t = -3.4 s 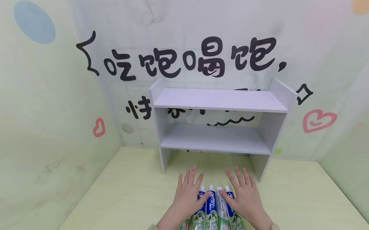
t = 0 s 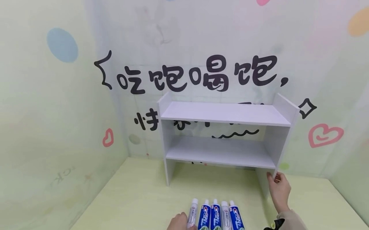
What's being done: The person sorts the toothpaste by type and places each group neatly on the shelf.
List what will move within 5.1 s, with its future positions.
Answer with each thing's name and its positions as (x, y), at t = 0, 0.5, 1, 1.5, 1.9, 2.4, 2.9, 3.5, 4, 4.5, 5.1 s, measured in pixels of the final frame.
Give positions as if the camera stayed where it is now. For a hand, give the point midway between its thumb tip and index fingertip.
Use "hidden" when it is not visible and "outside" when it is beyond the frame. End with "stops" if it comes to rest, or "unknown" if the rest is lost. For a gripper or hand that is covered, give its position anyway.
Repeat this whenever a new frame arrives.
white and green toothpaste tube: hidden (192, 222) (191, 221) (191, 213) (189, 203) (188, 193) (191, 185) (189, 182) (187, 181) stops

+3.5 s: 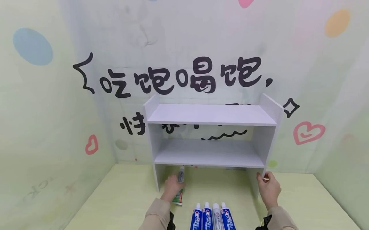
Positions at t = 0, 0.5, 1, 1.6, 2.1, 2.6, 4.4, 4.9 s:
left hand: (176, 182) (174, 179) (174, 180) (173, 185) (179, 191) (186, 205) unknown

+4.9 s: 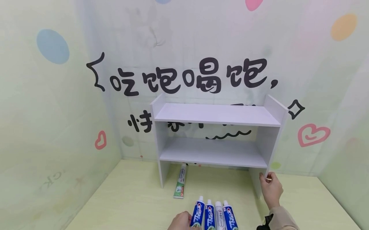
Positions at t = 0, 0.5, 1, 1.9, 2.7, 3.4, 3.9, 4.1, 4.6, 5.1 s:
blue Crest toothpaste tube: (196, 222) (194, 210) (189, 199) (183, 168) (183, 152) (182, 150) stops
left hand: (190, 224) (189, 211) (186, 197) (179, 166) (177, 150) (176, 147) (177, 152) (181, 163) (187, 180) (196, 200)

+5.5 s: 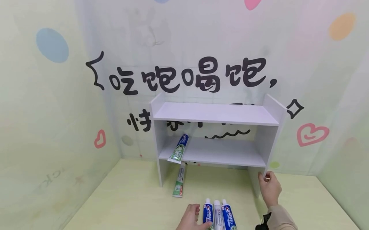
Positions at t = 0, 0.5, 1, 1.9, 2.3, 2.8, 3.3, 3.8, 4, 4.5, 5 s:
blue Crest toothpaste tube: (208, 224) (208, 224) (209, 224) (208, 222) (208, 212) (209, 199) (210, 172) (215, 160) (215, 157) (213, 153) (211, 152)

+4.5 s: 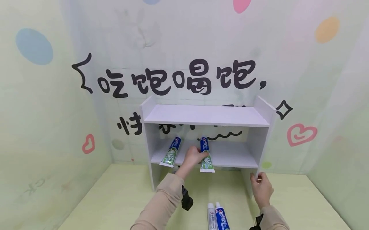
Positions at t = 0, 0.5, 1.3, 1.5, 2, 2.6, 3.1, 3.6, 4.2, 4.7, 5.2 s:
white and green toothpaste tube: (213, 226) (213, 226) (213, 226) (213, 226) (213, 226) (213, 226) (213, 226) (213, 226) (213, 226) (213, 226) (207, 213)
left hand: (199, 154) (198, 153) (195, 149) (196, 152) (199, 165) (206, 193) (207, 215) (207, 224) (211, 229) (208, 229) (202, 213)

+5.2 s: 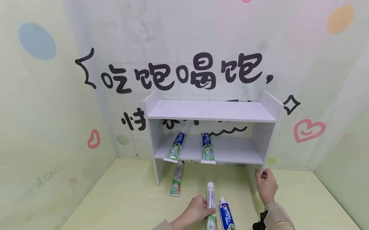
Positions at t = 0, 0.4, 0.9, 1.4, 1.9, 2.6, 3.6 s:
white and green toothpaste tube: (211, 208) (208, 202) (206, 191) (206, 185) (202, 184) stops
left hand: (206, 209) (203, 199) (201, 190) (201, 181) (197, 178) (195, 179) (201, 182)

